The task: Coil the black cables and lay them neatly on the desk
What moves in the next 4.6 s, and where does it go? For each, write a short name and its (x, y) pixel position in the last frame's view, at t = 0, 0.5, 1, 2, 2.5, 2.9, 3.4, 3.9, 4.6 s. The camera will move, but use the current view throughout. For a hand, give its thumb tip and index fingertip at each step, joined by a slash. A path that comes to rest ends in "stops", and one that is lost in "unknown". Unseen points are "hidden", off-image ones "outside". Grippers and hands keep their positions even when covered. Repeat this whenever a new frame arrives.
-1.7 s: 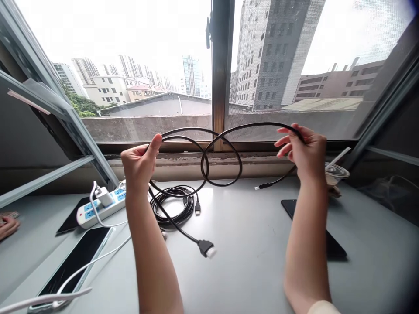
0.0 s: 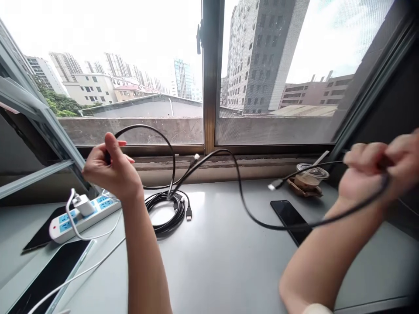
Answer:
black HDMI cable: (232, 174) (203, 173) (213, 171) (228, 168) (232, 162) (226, 151) (217, 154) (218, 159) (223, 168)
left hand: (109, 133)/(129, 146) (170, 128)/(178, 144) unknown

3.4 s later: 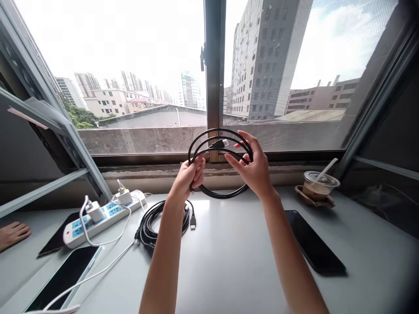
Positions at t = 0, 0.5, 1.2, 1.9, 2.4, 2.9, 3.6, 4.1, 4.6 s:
black HDMI cable: (220, 163) (220, 169) (225, 178) (222, 178) (225, 183) (221, 186) (223, 185) (227, 180) (235, 171)
left hand: (205, 152)/(201, 169) (190, 147)/(197, 172) (205, 154)/(212, 167) (194, 153)/(205, 158) (216, 162)/(227, 178) (217, 155)/(205, 178) (219, 163)/(219, 177) (214, 169)/(208, 174) (222, 165)/(215, 174)
right hand: (229, 156)/(239, 133) (235, 151)/(237, 142) (237, 150)/(232, 145) (244, 151)/(241, 156) (230, 160)/(227, 158) (225, 164)/(217, 154) (226, 158)/(226, 152) (224, 158)/(226, 154) (229, 157)/(230, 153)

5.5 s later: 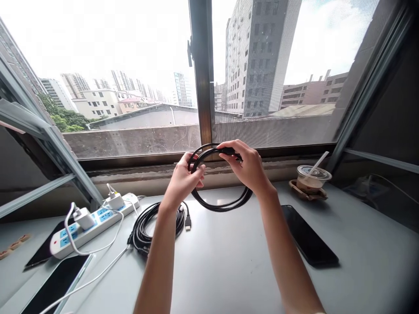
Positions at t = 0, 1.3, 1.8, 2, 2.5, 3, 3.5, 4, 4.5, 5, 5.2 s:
black HDMI cable: (220, 177) (215, 200) (214, 203) (218, 207) stops
thick black HDMI cable: (155, 228) (155, 228) (155, 228) (155, 228) (155, 228) (158, 225) (147, 213) (111, 203) (142, 222) (153, 211) (158, 215)
right hand: (220, 156)/(217, 151) (212, 178)/(210, 176) (216, 187)/(214, 186) (217, 191)/(216, 189) (217, 177)/(216, 178) (208, 176)/(206, 176) (205, 181)/(205, 179) (228, 177)/(225, 176) (217, 200)/(212, 195) (224, 199)/(218, 195) (218, 202)/(214, 199)

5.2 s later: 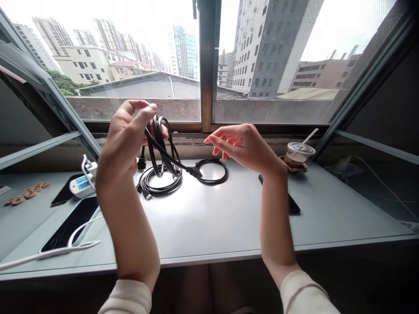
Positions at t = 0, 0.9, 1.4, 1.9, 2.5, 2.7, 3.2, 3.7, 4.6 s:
thick black HDMI cable: (163, 147) (153, 149) (146, 150) (208, 153) (217, 161) (220, 164) (218, 150) (216, 119) (216, 121)
right hand: (208, 141)/(207, 147) (242, 131)/(234, 137) (207, 140)/(204, 149) (216, 126)/(220, 153) (205, 132)/(208, 140) (212, 128)/(216, 142) (249, 101)/(241, 116) (306, 78)/(276, 98) (218, 116)/(211, 137)

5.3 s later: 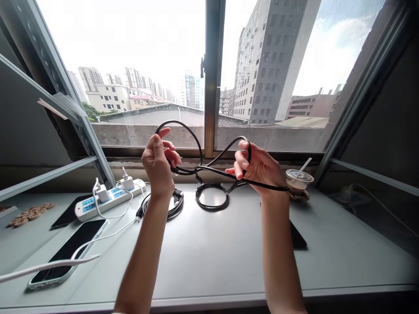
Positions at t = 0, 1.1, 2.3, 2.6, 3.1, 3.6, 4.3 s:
thick black HDMI cable: (206, 161) (183, 154) (206, 161) (197, 170) (200, 169) (208, 165) (222, 168)
left hand: (160, 132)/(172, 131) (129, 137)/(148, 143) unknown
right hand: (250, 144)/(240, 153) (234, 142)/(226, 147) (297, 158)/(289, 153) (257, 159)/(250, 157) (239, 159)/(231, 153) (227, 145)/(219, 146) (225, 156)/(223, 145)

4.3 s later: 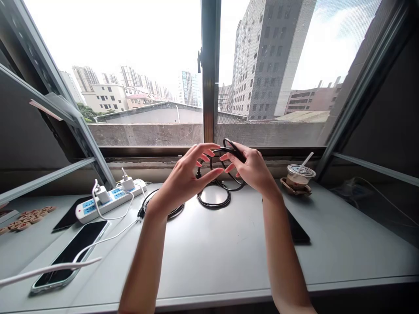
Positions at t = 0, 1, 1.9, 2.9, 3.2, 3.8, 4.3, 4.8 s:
thick black HDMI cable: (223, 166) (208, 155) (197, 143) (205, 140) (207, 140) (206, 160) (210, 168) (209, 174)
left hand: (222, 172)/(223, 151) (201, 147)/(186, 177) (175, 147)/(179, 169) (185, 143)/(184, 138) (185, 143)/(186, 140) (194, 148)/(197, 145) (209, 157)/(204, 150) (210, 152)/(192, 170)
right hand: (226, 153)/(223, 142) (220, 156)/(220, 163) (226, 143)/(222, 150) (221, 147)/(222, 152) (227, 141)/(222, 154) (217, 159)/(221, 138) (222, 149)/(217, 145) (214, 156)/(209, 146)

